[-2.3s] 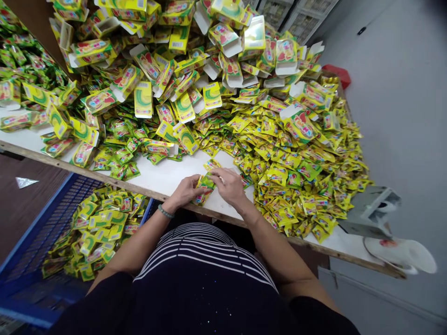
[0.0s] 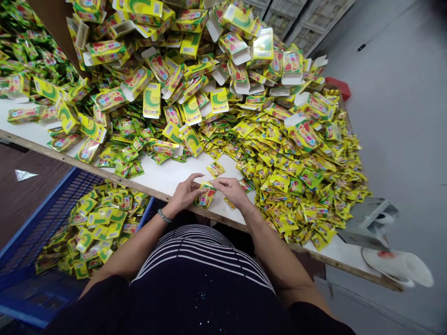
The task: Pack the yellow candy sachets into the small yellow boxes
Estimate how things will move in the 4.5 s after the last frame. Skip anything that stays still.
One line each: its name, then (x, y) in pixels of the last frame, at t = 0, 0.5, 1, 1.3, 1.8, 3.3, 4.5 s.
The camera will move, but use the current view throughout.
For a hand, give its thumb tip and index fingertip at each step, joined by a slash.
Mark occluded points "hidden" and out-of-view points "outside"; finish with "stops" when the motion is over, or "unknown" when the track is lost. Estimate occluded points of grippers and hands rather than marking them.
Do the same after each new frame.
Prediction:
small yellow box: (205, 195) (204, 195) (96, 195) hidden hidden hidden hidden
bunch of yellow and green candy sachets: (230, 201) (230, 201) (216, 196) (215, 195) (218, 196) (214, 187) (233, 171)
small yellow box: (166, 148) (166, 148) (166, 148) (166, 148) (166, 148) (166, 148) (208, 182)
left hand: (208, 191)/(204, 177) (207, 188)/(205, 175) (102, 181)/(93, 176) (177, 182)/(170, 178) (210, 198)/(206, 196) (217, 184)/(213, 183) (210, 175)/(207, 175)
right hand: (209, 183)/(207, 186) (209, 186)/(204, 181) (213, 193)/(209, 184) (212, 195)/(217, 185) (223, 192)/(214, 184) (213, 183)/(213, 179) (224, 170)/(225, 166)

